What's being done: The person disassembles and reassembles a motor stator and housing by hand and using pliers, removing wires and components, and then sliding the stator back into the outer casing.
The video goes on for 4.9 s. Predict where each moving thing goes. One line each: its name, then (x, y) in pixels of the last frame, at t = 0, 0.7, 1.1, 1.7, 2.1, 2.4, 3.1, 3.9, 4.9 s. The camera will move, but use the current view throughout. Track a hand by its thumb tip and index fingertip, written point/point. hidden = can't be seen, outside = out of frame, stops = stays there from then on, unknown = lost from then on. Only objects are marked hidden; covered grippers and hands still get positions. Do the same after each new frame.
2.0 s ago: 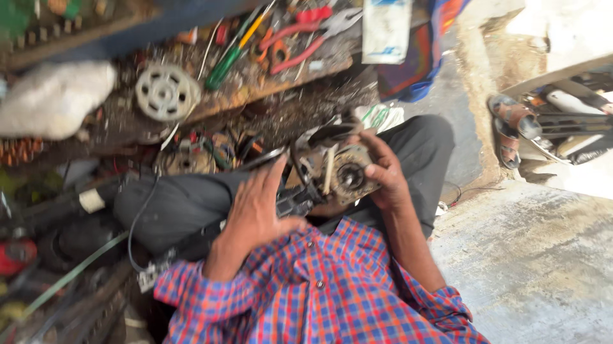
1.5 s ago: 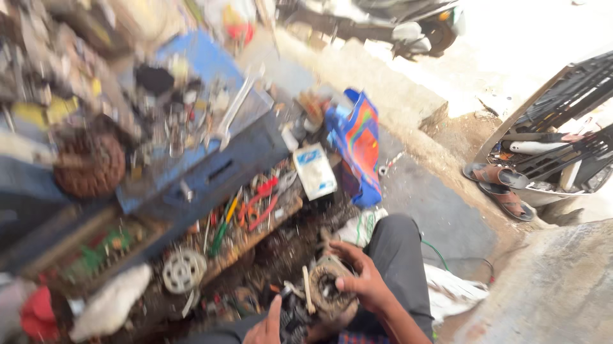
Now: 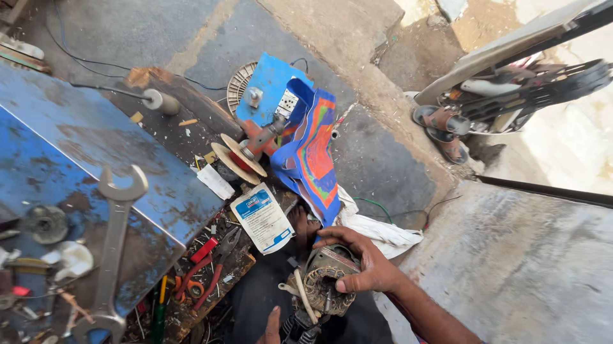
metal motor stator assembly with wires: (329, 285) (356, 256) (371, 235) (398, 200) (411, 190) (432, 221) (448, 259) outside outside
long black plastic fan housing with white label: (299, 330) hidden hidden hidden hidden hidden (324, 305) outside outside
left hand: (282, 317)/(275, 294) (290, 279)/(283, 260) (319, 243)/(312, 221) (307, 210)/(314, 206) (363, 248)/(326, 233) (412, 291)/(369, 277) (400, 306)/(388, 253) outside outside
right hand: (342, 287)/(320, 232) (364, 250)/(351, 222) (381, 234)/(363, 210) (409, 187)/(390, 181) (417, 175)/(394, 174) (434, 202)/(410, 202) (459, 260)/(452, 227) outside/(324, 341) outside

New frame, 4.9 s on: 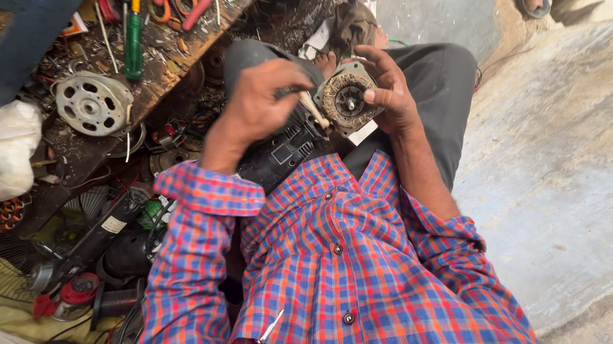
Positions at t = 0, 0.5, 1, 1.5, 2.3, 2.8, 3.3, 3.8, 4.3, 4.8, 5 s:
left hand: (295, 96)/(306, 84) (280, 103)/(293, 98) (296, 109)/(295, 96) (304, 93)/(298, 82) (322, 126)/(324, 120) (320, 134)/(327, 126) (341, 148)/(335, 133) (331, 138)/(325, 129) (303, 93)/(313, 82) (277, 57)/(294, 44) (285, 98)/(300, 89)
right hand: (367, 96)/(358, 48) (369, 105)/(356, 50) (365, 94)/(355, 49) (362, 82)/(352, 49) (364, 83)/(353, 53) (365, 83)/(353, 57) stops

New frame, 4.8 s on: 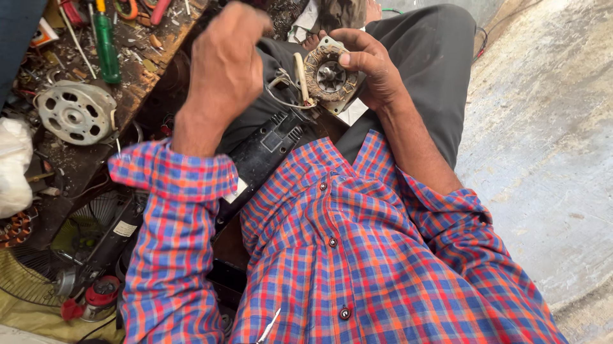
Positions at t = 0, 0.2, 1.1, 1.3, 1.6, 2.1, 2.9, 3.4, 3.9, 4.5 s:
metal motor stator assembly with wires: (330, 74) (330, 75) (328, 73) (328, 75) (326, 75) (325, 81) (333, 80) (340, 83) (352, 91) (367, 74)
left hand: (246, 47)/(261, 30) (264, 89)/(278, 78) (278, 59)/(283, 52) (286, 89)/(286, 86) (349, 169)/(345, 169) (292, 83)/(261, 49) (350, 115)/(306, 36) (328, 121)/(352, 36) (347, 81)/(381, 74) (346, 109)/(370, 111)
right hand: (344, 60)/(332, 35) (345, 62)/(334, 36) (344, 61)/(331, 36) (344, 60)/(332, 37) (342, 60)/(330, 38) (341, 74)/(329, 34) (358, 51)/(332, 35) (366, 32)/(331, 39) (376, 36)/(338, 40) (385, 32)/(336, 43)

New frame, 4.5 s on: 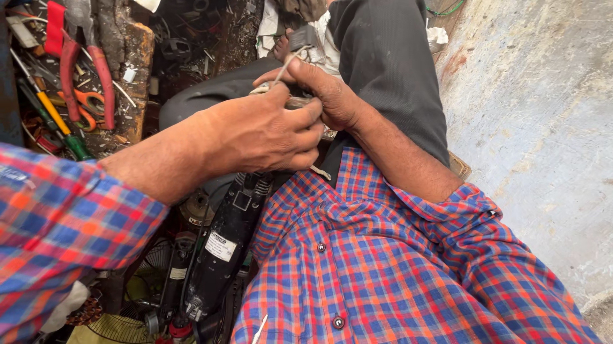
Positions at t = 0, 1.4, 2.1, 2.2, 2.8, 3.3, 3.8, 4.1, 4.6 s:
metal motor stator assembly with wires: (295, 107) (277, 125) (282, 116) (282, 118) (280, 120) (282, 117) (259, 138) (273, 142) (277, 158)
left hand: (285, 153)/(311, 142) (304, 141)/(231, 110) (307, 135)/(234, 93) (305, 137)/(233, 100) (306, 134)/(230, 98) (304, 134)/(241, 93) (288, 167)/(223, 111) (302, 168)/(248, 114) (305, 182)/(255, 128)
right hand: (294, 62)/(261, 84) (285, 63)/(257, 82) (287, 63)/(261, 79) (286, 63)/(259, 78) (288, 76)/(258, 82) (292, 74)/(260, 80) (289, 98)/(269, 90) (293, 80)/(274, 90) (288, 98)/(289, 121)

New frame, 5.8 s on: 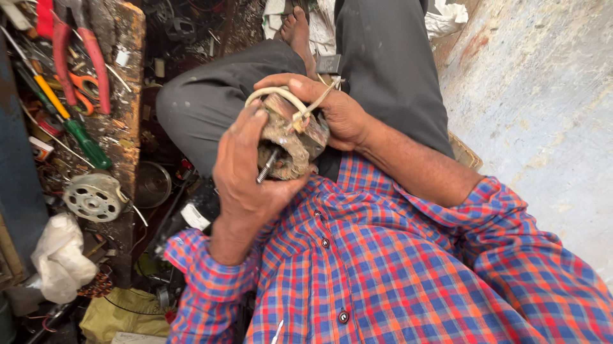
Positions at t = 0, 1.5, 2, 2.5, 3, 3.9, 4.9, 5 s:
metal motor stator assembly with wires: (286, 139) (292, 143) (281, 123) (275, 118) (272, 126) (283, 117) (264, 120) (264, 115)
left hand: (313, 165)/(263, 112) (288, 118)/(265, 101) (269, 179)/(244, 144) (300, 144)/(251, 81) (290, 151)/(252, 86) (314, 176)/(230, 74) (257, 146)/(257, 141) (283, 150)/(264, 136)
right hand: (291, 79)/(258, 89) (294, 80)/(271, 92) (300, 55)/(262, 80) (299, 50)/(261, 79) (282, 83)/(253, 80) (289, 55)/(256, 70) (281, 61)/(247, 75) (279, 63)/(242, 75)

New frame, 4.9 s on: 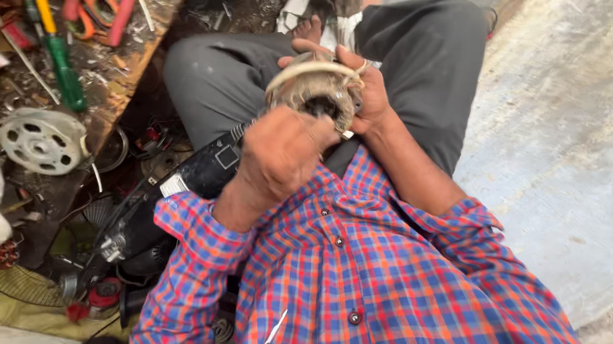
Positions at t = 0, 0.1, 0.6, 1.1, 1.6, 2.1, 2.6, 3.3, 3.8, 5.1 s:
metal motor stator assembly with wires: (317, 96) (321, 90) (322, 91) (330, 89) (323, 89) (329, 85) (338, 86) (323, 84) (320, 74) (325, 73)
red-handled pliers: (99, 13) (99, 13) (99, 13) (99, 13) (99, 13) (99, 13) (99, 13) (99, 13) outside (224, 153)
left hand: (317, 121)/(323, 115) (342, 133)/(336, 112) (339, 116)/(302, 47) (341, 126)/(305, 54) (342, 127)/(317, 51) (347, 121)/(319, 49) (337, 118)/(334, 78) (320, 125)/(340, 102) (165, 7)/outside (246, 127)/(222, 100)
right hand: (346, 41)/(299, 42) (346, 42)/(298, 40) (345, 51)/(310, 30) (366, 36)/(315, 31) (358, 47)/(320, 25) (368, 37)/(321, 18) (377, 24)/(311, 32) (367, 24)/(305, 31) (351, 13)/(295, 23) (357, 15)/(297, 28)

